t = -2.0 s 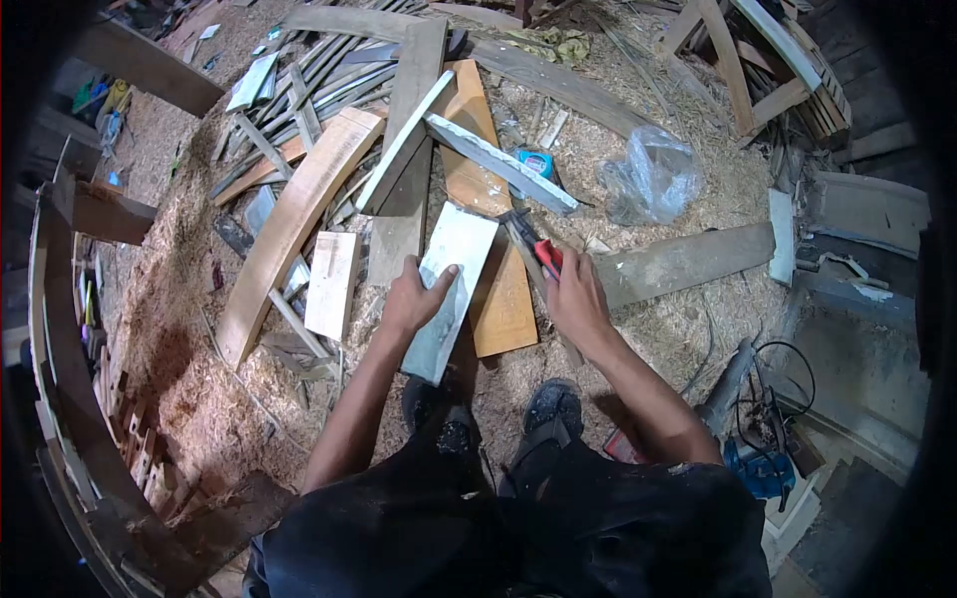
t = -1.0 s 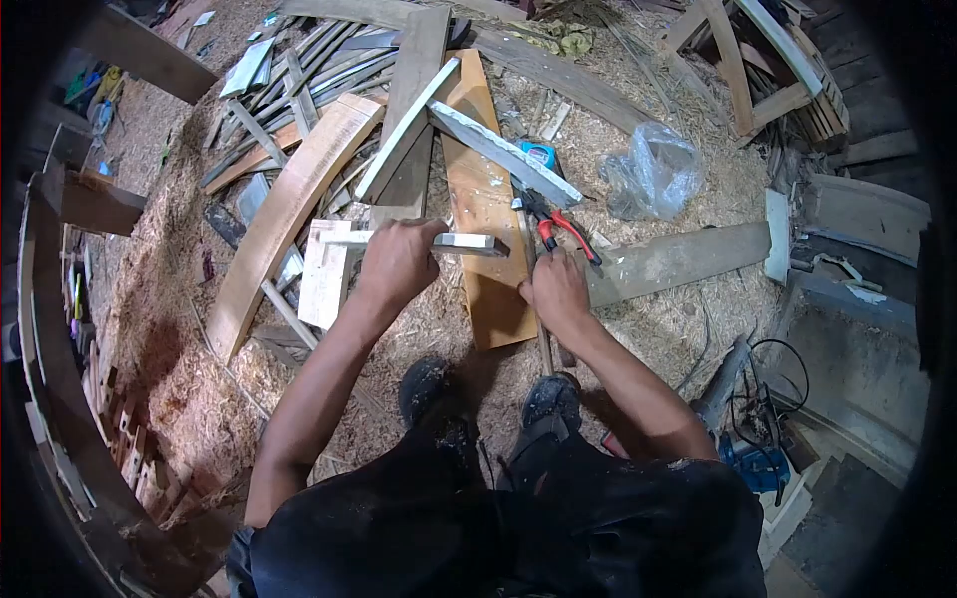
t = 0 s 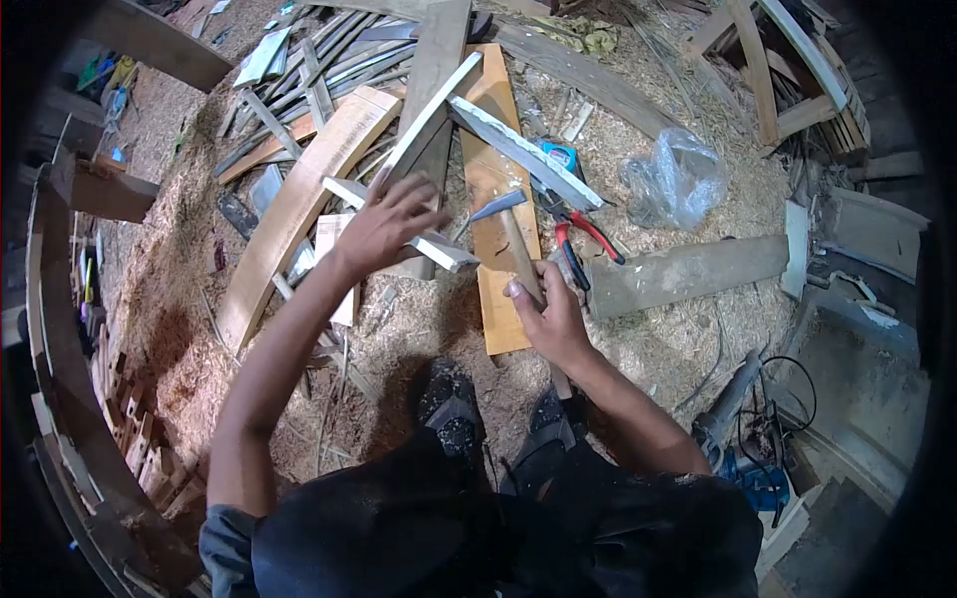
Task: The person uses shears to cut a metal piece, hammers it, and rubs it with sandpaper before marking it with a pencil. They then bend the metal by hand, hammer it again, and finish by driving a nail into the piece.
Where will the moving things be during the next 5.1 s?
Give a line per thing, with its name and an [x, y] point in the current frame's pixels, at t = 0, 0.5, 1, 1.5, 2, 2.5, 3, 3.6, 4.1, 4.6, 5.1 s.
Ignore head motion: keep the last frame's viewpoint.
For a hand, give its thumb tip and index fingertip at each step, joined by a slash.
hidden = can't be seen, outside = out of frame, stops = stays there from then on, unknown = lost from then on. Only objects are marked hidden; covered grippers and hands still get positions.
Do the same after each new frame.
white painted short board: [401, 224] [406, 234] [406, 233] [412, 176] [427, 156] [439, 163] [440, 161] [440, 163] [418, 203] [481, 160] [485, 158]
wooden-handled hammer: [525, 269] [526, 270] [491, 240] [500, 244] [514, 276] [525, 283] [518, 274] [518, 276] [535, 274] [537, 262] [515, 274]
pale blue painted plank: [434, 117] [434, 117] [434, 117] [463, 83] [494, 74] stops
pale blue painted plank: [525, 152] [525, 152] [525, 152] [550, 135] [569, 136] stops
left hand: [408, 252]/[442, 210] [381, 253]/[350, 250] [383, 231]/[378, 231] [413, 152]/[407, 139] [435, 141]/[424, 102] [451, 143]/[429, 103] [452, 140]/[434, 101] [444, 143]/[432, 111] [423, 189]/[413, 149] [479, 177]/[484, 146] [482, 182]/[482, 163]
right hand: [511, 289]/[528, 269] [515, 289]/[528, 269] [482, 252]/[492, 235] [490, 260]/[500, 242] [514, 293]/[517, 274] [522, 297]/[525, 280] [530, 285]/[533, 267] [526, 292]/[526, 280] [532, 290]/[537, 277] [532, 278]/[540, 255] [517, 293]/[521, 266]

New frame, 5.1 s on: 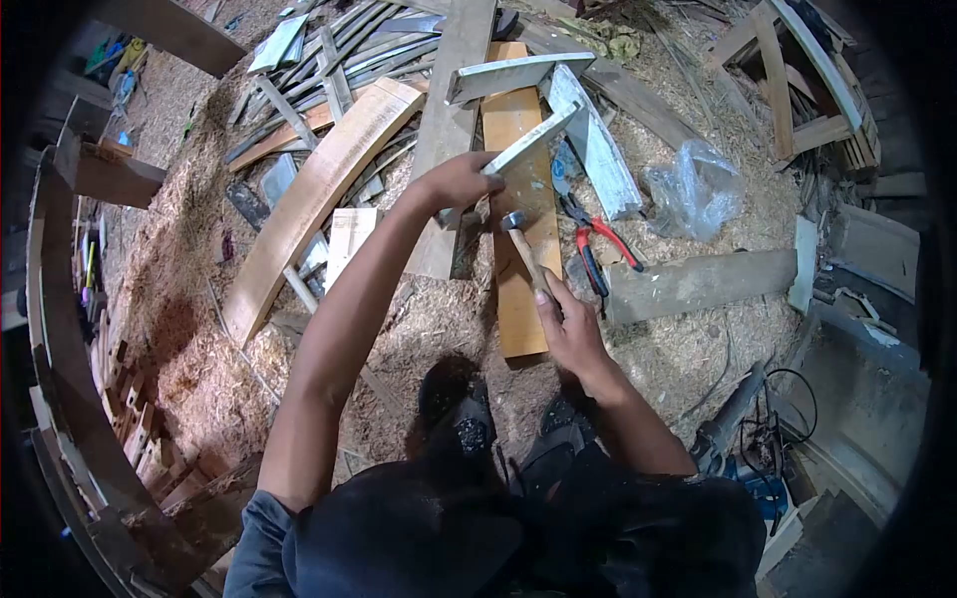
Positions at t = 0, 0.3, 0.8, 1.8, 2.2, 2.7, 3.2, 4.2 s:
white painted short board: [511, 158] [486, 165] [520, 184] [518, 185] [519, 185] [519, 186] [519, 186] [525, 172]
wooden-handled hammer: [538, 278] [525, 282] [570, 290] [560, 298] [559, 298] [557, 299] [557, 299] [561, 306]
left hand: [508, 183]/[507, 163] [484, 166]/[481, 168] [496, 203]/[489, 172] [469, 233]/[469, 228] [499, 267]/[494, 248] [499, 268]/[494, 252] [502, 269]/[493, 254] [513, 207]/[501, 188]
right hand: [540, 298]/[544, 271] [527, 308]/[532, 287] [569, 311]/[570, 292] [561, 319]/[560, 308] [560, 318]/[559, 306] [558, 320]/[557, 310] [557, 320]/[557, 308] [562, 325]/[566, 308]

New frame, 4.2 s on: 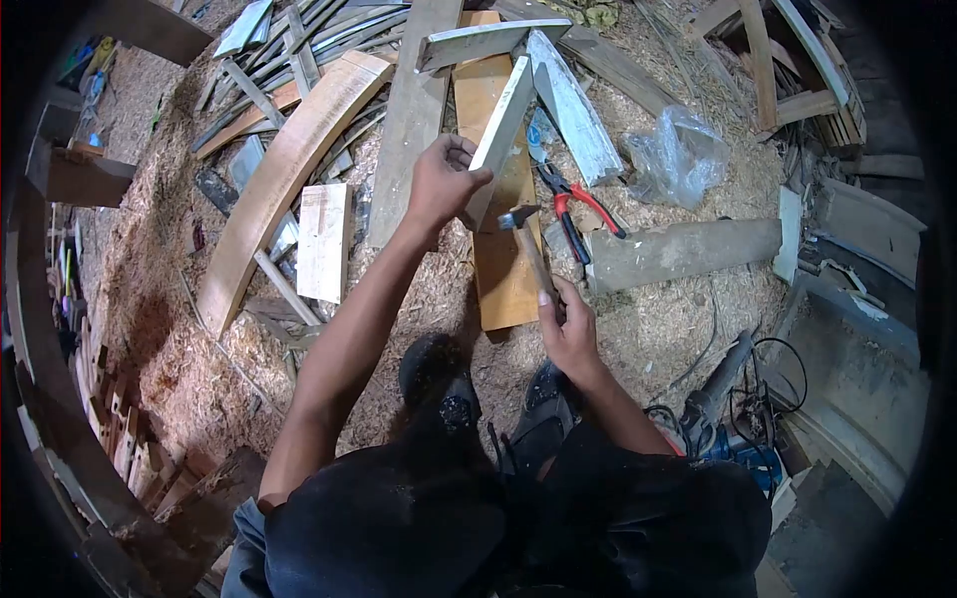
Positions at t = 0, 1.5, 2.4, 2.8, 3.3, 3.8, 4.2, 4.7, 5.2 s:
white painted short board: [499, 138] [487, 152] [484, 181] [484, 181] [463, 194] [475, 177] [482, 189] [490, 184] [486, 175]
wooden-handled hammer: [541, 275] [541, 267] [555, 228] [548, 235] [550, 251] stops
blue-backed sandpaper piece: [540, 135] [540, 135] [540, 135] [540, 135] [540, 135] [540, 116] [516, 143] [484, 174] [498, 102]
left hand: [488, 174]/[474, 155] [466, 172]/[461, 171] [466, 210]/[450, 213] [464, 209]/[462, 203] [439, 216]/[440, 211] [442, 210]/[440, 182] [486, 243]/[454, 203] [498, 261]/[453, 207] [498, 239]/[456, 219]
right hand: [543, 294]/[547, 277] [541, 296]/[555, 256] [553, 249]/[568, 206] [541, 243]/[558, 207] [529, 188]/[529, 186] [538, 149]/[535, 135] [501, 168]/[506, 156] [476, 199]/[467, 167] [478, 118]/[472, 94]

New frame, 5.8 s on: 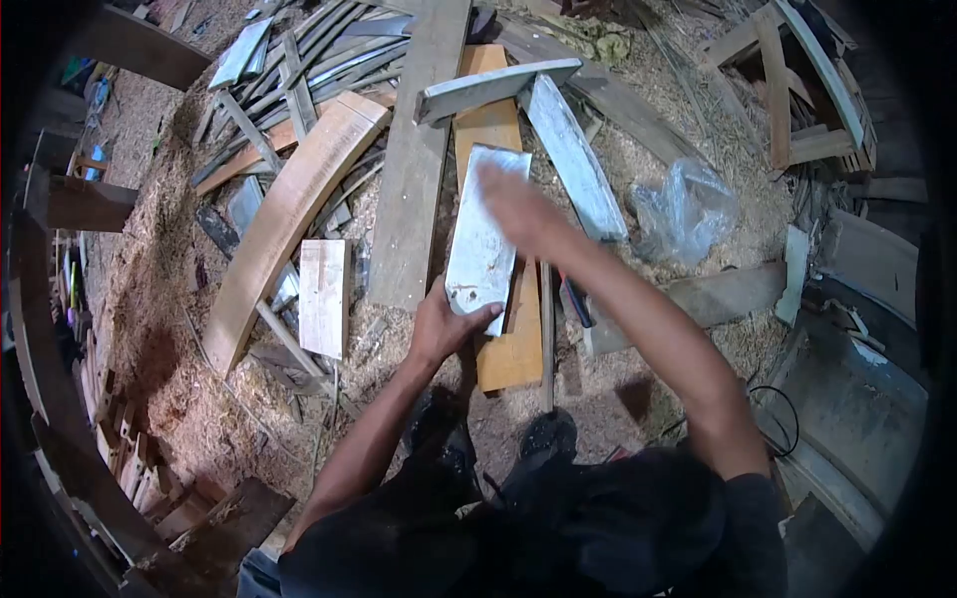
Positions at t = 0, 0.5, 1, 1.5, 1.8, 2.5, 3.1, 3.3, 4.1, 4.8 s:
blue-backed sandpaper piece: [501, 176] [504, 258] [495, 165] [476, 253] [493, 257] [473, 193] [487, 259] [525, 192] [465, 256] [490, 252]
left hand: [494, 307]/[464, 283] [487, 311]/[467, 281] [489, 313]/[470, 281] [488, 317]/[468, 285] [486, 311]/[465, 275] [487, 309]/[465, 273] [486, 311]/[466, 281] [490, 312]/[470, 281] [488, 316]/[466, 276] [472, 320]/[462, 281]
right hand: [486, 199]/[481, 171] [486, 283]/[489, 242] [468, 188]/[462, 153] [482, 277]/[463, 244] [479, 269]/[482, 230] [463, 210]/[456, 184] [491, 287]/[474, 253] [506, 220]/[504, 185] [467, 288]/[447, 257] [492, 278]/[474, 246]

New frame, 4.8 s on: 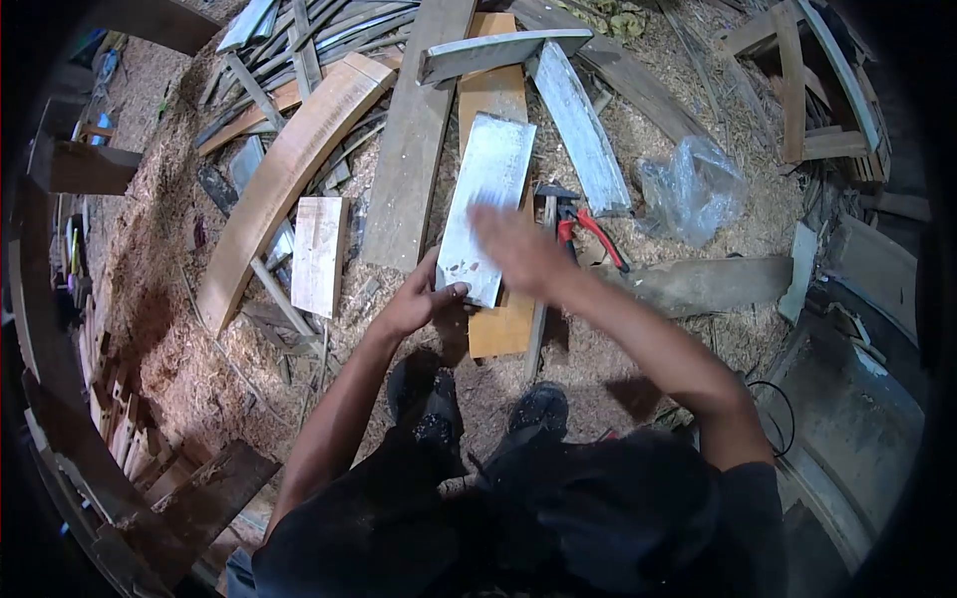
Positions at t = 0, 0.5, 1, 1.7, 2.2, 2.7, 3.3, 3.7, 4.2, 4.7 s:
white painted short board: [484, 209] [483, 217] [473, 272] [459, 235] [464, 229] [463, 233] [462, 232] [461, 231] [485, 224] [506, 235]
blue-backed sandpaper piece: [487, 214] [578, 132] [605, 194] [470, 229] [440, 221] [482, 129] [495, 150] [472, 145] [544, 107] [461, 272]
left hand: [466, 282]/[458, 243] [512, 170]/[499, 115] [486, 182]/[456, 161] [449, 304]/[441, 288] [469, 294]/[453, 272] [470, 300]/[453, 280] [468, 301]/[451, 281] [469, 296]/[452, 278] [467, 310]/[450, 262] [488, 329]/[442, 263]
right hand: [488, 241]/[472, 208] [589, 130]/[568, 136] [629, 188]/[608, 191] [457, 264]/[454, 226] [445, 265]/[426, 235] [464, 189]/[453, 165] [484, 221]/[465, 197] [457, 202]/[443, 181] [548, 112]/[536, 106] [483, 297]/[458, 275]

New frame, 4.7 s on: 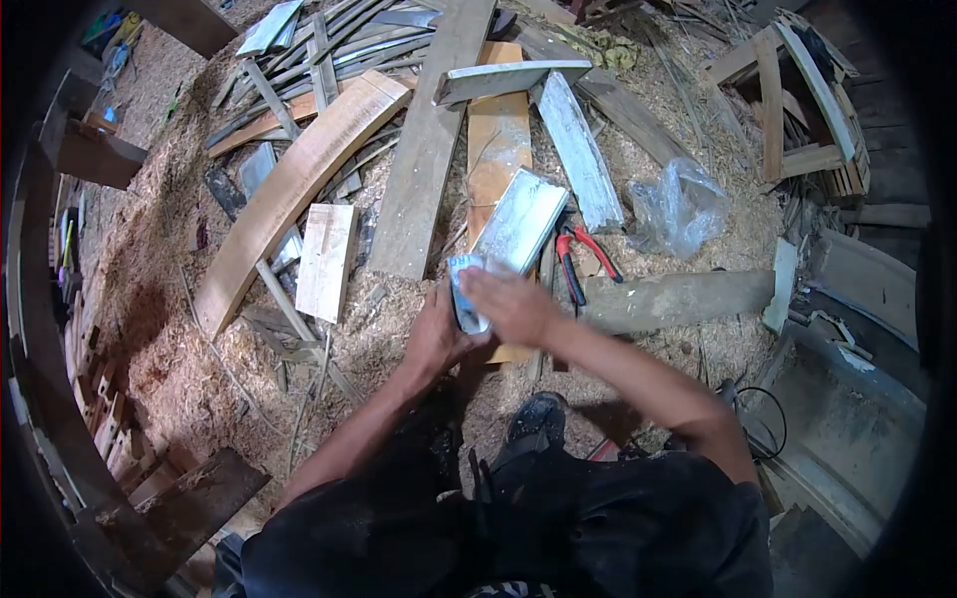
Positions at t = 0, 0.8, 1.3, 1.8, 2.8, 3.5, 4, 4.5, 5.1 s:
white painted short board: [510, 247] [509, 250] [503, 258] [505, 250] [501, 255] [506, 272] [488, 288] [430, 236] [458, 254]
blue-backed sandpaper piece: [468, 280] [518, 216] [491, 229] [468, 297] [472, 244] [577, 184] [594, 226] [526, 201] [485, 228]
left hand: [492, 335]/[449, 271] [496, 333]/[452, 278] [478, 325]/[467, 290] [477, 316]/[466, 300] [482, 319]/[465, 288] [480, 261]/[445, 237] [489, 248]/[465, 198] [374, 245]/[372, 241] [407, 288]/[409, 282]
right hand: [488, 304]/[465, 282] [506, 244]/[497, 218] [493, 264]/[484, 236] [499, 292]/[480, 272] [477, 276]/[464, 251] [588, 189]/[584, 192] [612, 222]/[607, 235] [519, 206]/[524, 206] [465, 278]/[473, 217]

